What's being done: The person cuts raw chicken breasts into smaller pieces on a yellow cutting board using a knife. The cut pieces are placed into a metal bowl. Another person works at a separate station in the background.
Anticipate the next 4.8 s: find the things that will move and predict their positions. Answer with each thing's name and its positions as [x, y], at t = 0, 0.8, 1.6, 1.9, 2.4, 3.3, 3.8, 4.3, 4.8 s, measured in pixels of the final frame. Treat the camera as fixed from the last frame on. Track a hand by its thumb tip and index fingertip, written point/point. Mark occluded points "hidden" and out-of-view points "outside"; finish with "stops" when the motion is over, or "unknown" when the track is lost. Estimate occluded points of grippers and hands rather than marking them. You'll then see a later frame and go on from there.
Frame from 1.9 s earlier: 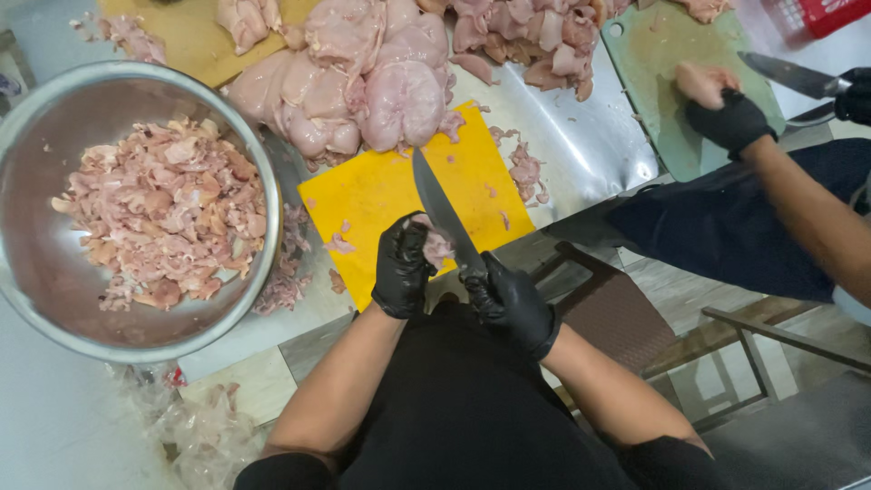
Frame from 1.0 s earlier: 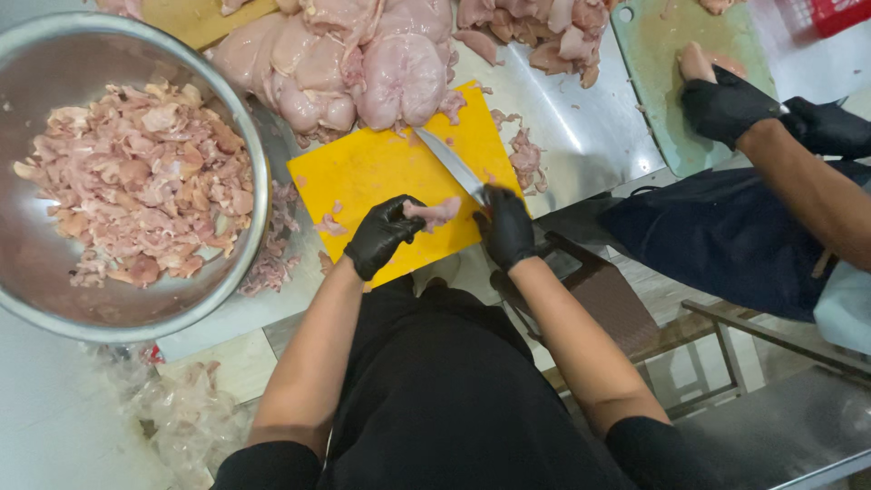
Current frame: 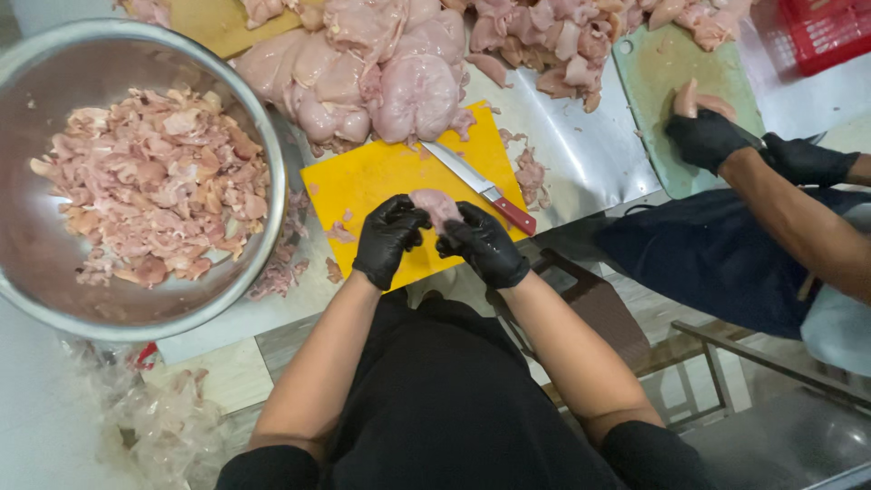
red-handled knife: [480, 185] [482, 184] [472, 222] [508, 253] [553, 221] [475, 221] [460, 229] [471, 226] [518, 162]
raw chicken breast: [414, 97] [414, 97] [430, 100] [436, 110] [426, 158] [439, 189] [446, 187] [456, 193] [435, 202]
left hand: [414, 219]/[418, 207] [412, 253]/[407, 245] [418, 82]/[391, 59] [428, 105]/[419, 101] [429, 128]/[427, 113] [415, 230]/[407, 224] [440, 203]/[430, 185] [445, 211]/[437, 192] [430, 214]/[424, 193]
right hand: [453, 225]/[444, 214] [500, 212]/[507, 194] [477, 263]/[482, 252] [506, 297]/[512, 286] [556, 242]/[559, 248] [488, 258]/[495, 257] [466, 262]/[476, 260] [469, 247]/[479, 237] [501, 164]/[520, 148]

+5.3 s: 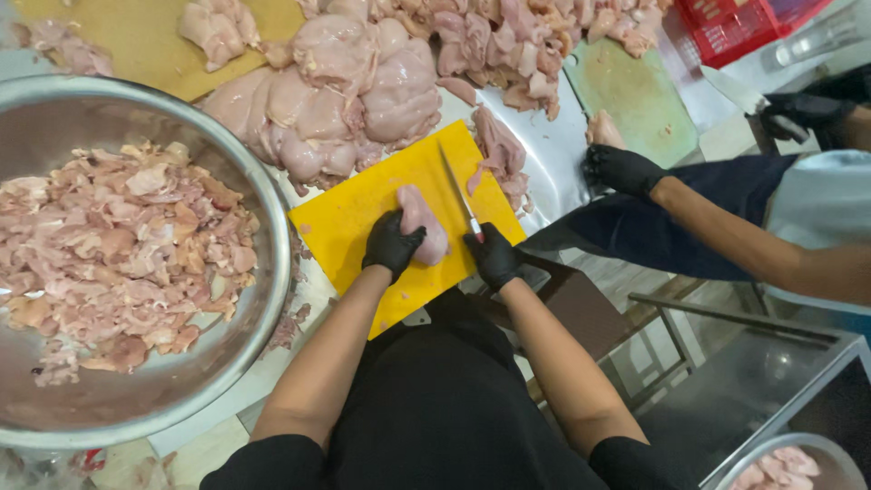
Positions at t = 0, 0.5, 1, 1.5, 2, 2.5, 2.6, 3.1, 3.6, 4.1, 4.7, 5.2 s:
red-handled knife: [463, 199] [432, 208] [413, 208] [413, 216] [461, 177] [471, 187] stops
raw chicken breast: [422, 226] [411, 218] [405, 210] [412, 215] [412, 214] [409, 213] [410, 213] [406, 213] [400, 222] [423, 225] stops
left hand: [424, 226]/[411, 206] [433, 260]/[429, 212] [422, 236]/[423, 220] [421, 244]/[425, 229] [426, 242]/[424, 224] [422, 268]/[433, 227] [422, 268]/[437, 239] [438, 259]/[435, 238] [452, 243]/[444, 225] [446, 263]/[447, 262] [451, 255]/[449, 236] [427, 251]/[436, 248]
right hand: [460, 230]/[468, 227] [426, 246]/[429, 241] [428, 246]/[434, 242] [431, 254]/[432, 253] [463, 212]/[474, 192] [427, 253]/[429, 241] [432, 261]/[432, 248] [444, 264]/[433, 256] [456, 257]/[454, 256] [474, 282]/[474, 279] [452, 278]/[442, 266] [440, 266]/[439, 264]

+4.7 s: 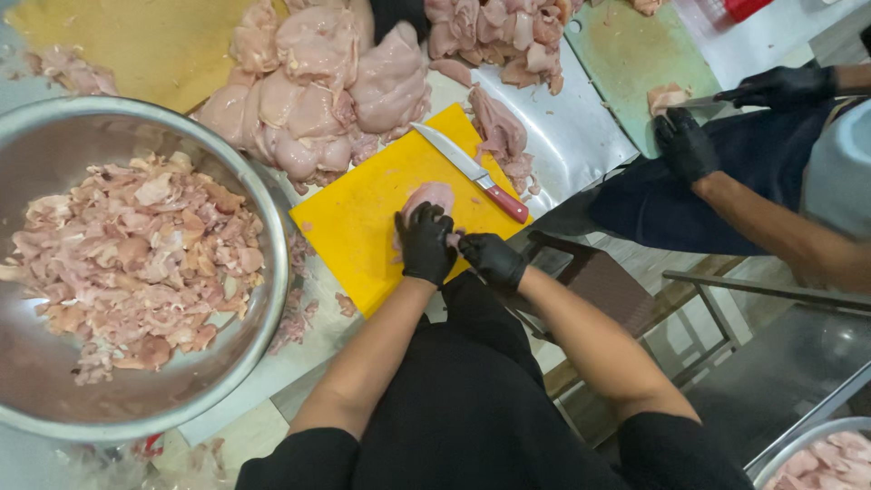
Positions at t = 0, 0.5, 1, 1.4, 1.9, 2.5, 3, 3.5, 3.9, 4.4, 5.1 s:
red-handled knife: [472, 170] [472, 170] [466, 167] [450, 203] [421, 251] [413, 248] [422, 254] [429, 227] [472, 187] [499, 174] [460, 224]
raw chicken breast: [429, 210] [429, 212] [398, 215] [399, 209] [385, 216] [385, 216] [385, 216] [385, 216] [396, 218] [421, 184] [404, 182]
left hand: [459, 241]/[456, 221] [434, 239]/[444, 235] [374, 243]/[350, 216] [383, 236]/[376, 236] [388, 254]/[387, 261] [384, 264]/[380, 268] [396, 277]/[387, 286] [314, 269]/[276, 284] [394, 213]/[369, 197] [391, 175]/[392, 180] [381, 254]/[381, 254]
right hand: [460, 264]/[449, 252] [447, 252]/[447, 251] [467, 212]/[481, 194] [464, 228]/[462, 209] [455, 261]/[460, 250] [444, 262]/[449, 246] [445, 264]/[452, 247] [459, 246]/[464, 235] [486, 213]/[493, 203] [513, 203]/[517, 199] [481, 243]/[485, 232]

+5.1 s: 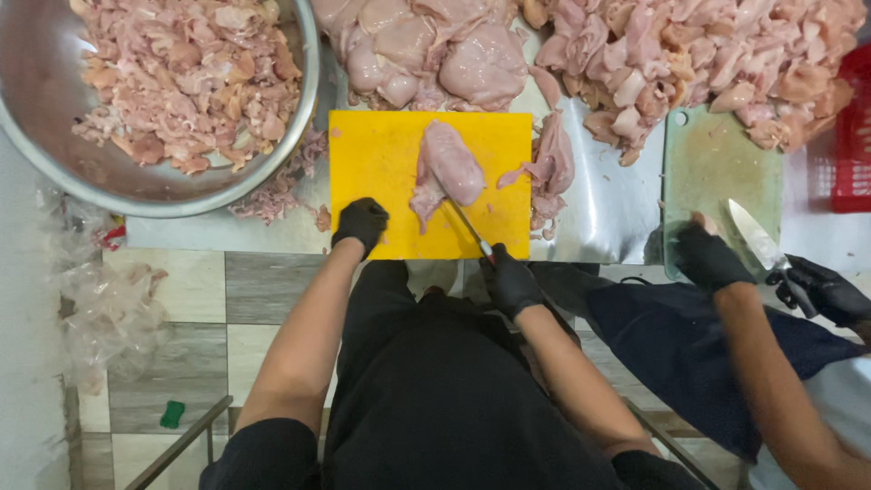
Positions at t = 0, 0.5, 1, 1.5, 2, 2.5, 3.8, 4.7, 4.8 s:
red-handled knife: [471, 229] [458, 224] [454, 217] [467, 237] [499, 228] [508, 237] [432, 165] [456, 223] [457, 219]
left hand: [391, 211]/[391, 211] [430, 208]/[429, 189] [427, 207]/[429, 200] [333, 148]/[332, 163] [457, 162]/[430, 150] [469, 157]/[443, 146] [430, 167]/[426, 159] [439, 168]/[432, 163] [442, 164]/[435, 158]
right hand: [478, 258]/[489, 251] [476, 260]/[485, 250] [461, 240]/[477, 234] [476, 264]/[490, 255] [505, 263]/[514, 259] [511, 271]/[524, 269] [427, 204]/[443, 203] [454, 260]/[466, 257] [457, 257]/[469, 257]

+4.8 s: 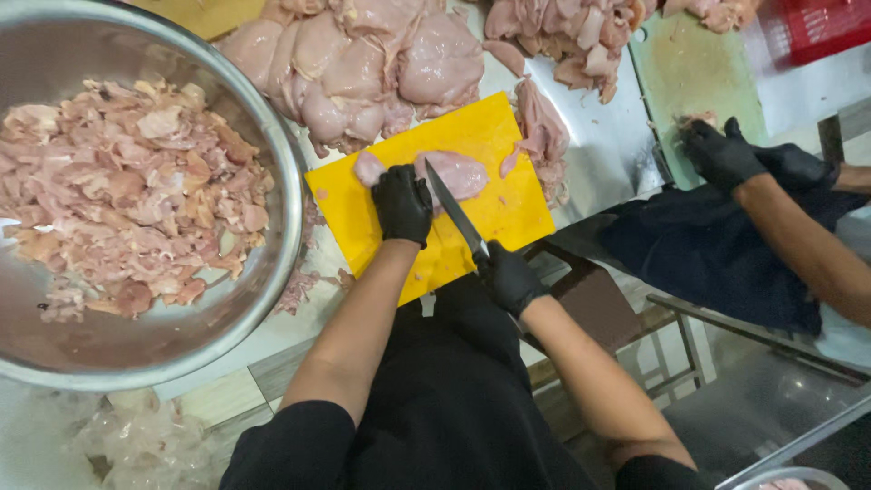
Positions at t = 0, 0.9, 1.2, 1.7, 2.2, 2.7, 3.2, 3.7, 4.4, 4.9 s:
red-handled knife: [460, 219] [478, 298] [462, 216] [426, 172] [460, 257] [451, 256] [445, 254] [470, 251] [418, 205] [495, 263]
raw chicken breast: [452, 177] [448, 185] [454, 180] [453, 176] [470, 220] [466, 216] [460, 201] [454, 202] [464, 201] [464, 201]
oblong chicken slice: hidden hidden hidden hidden hidden hidden hidden [402, 199] [419, 219] [377, 168]
left hand: [425, 174]/[415, 171] [408, 178]/[399, 172] [427, 182]/[414, 172] [427, 181]/[413, 174] [432, 191]/[417, 183] [443, 226]/[425, 210] [433, 210]/[417, 193] [404, 197]/[398, 178] [418, 221]/[415, 211] [380, 152]/[372, 135]
right hand: [477, 256]/[486, 249] [494, 311]/[488, 282] [479, 256]/[483, 248] [439, 212]/[448, 200] [461, 276]/[469, 270] [451, 289]/[462, 275] [446, 280]/[459, 266] [486, 307]/[486, 295] [425, 241]/[437, 234] [505, 306]/[501, 291]

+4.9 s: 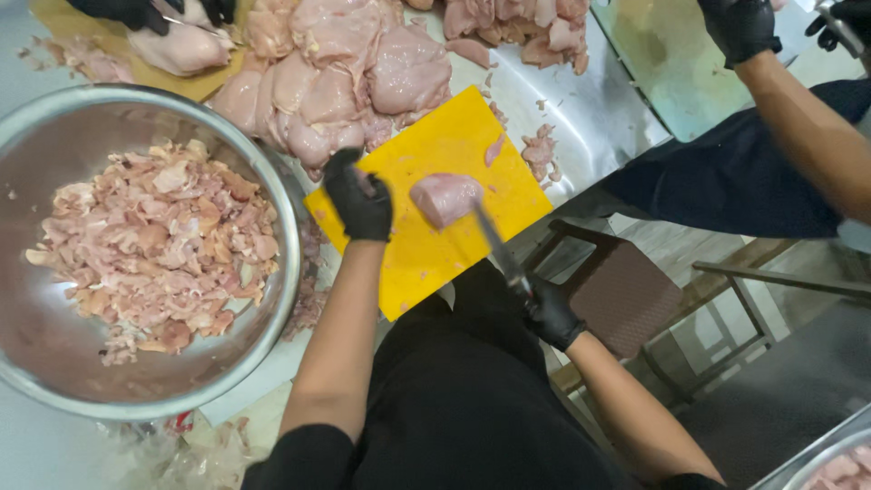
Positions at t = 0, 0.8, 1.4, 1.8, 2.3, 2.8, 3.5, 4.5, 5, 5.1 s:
red-handled knife: [501, 253] [543, 231] [514, 237] [540, 230] [493, 230] [487, 236] [556, 237] [525, 228] stops
raw chicken breast: [445, 199] [445, 199] [479, 200] [492, 206] [481, 191] [486, 192] [492, 199] [488, 199] [499, 189] [503, 194]
oblong chicken slice: [363, 181] [367, 217] stops
left hand: [366, 166]/[355, 152] [467, 218]/[469, 221] [480, 198]/[475, 191] [500, 204]/[510, 189] [445, 181]/[437, 181] [454, 190]/[446, 192] [502, 200]/[492, 186] [494, 200]/[479, 187] [488, 199]/[488, 167] [503, 206]/[500, 177]
right hand: [518, 294]/[511, 280] [542, 269]/[537, 269] [515, 270]/[517, 268] [539, 259]/[535, 259] [505, 261]/[506, 253] [495, 276]/[495, 268] [553, 273]/[548, 273] [528, 269]/[528, 257] [528, 270]/[527, 271] [524, 263]/[522, 267]

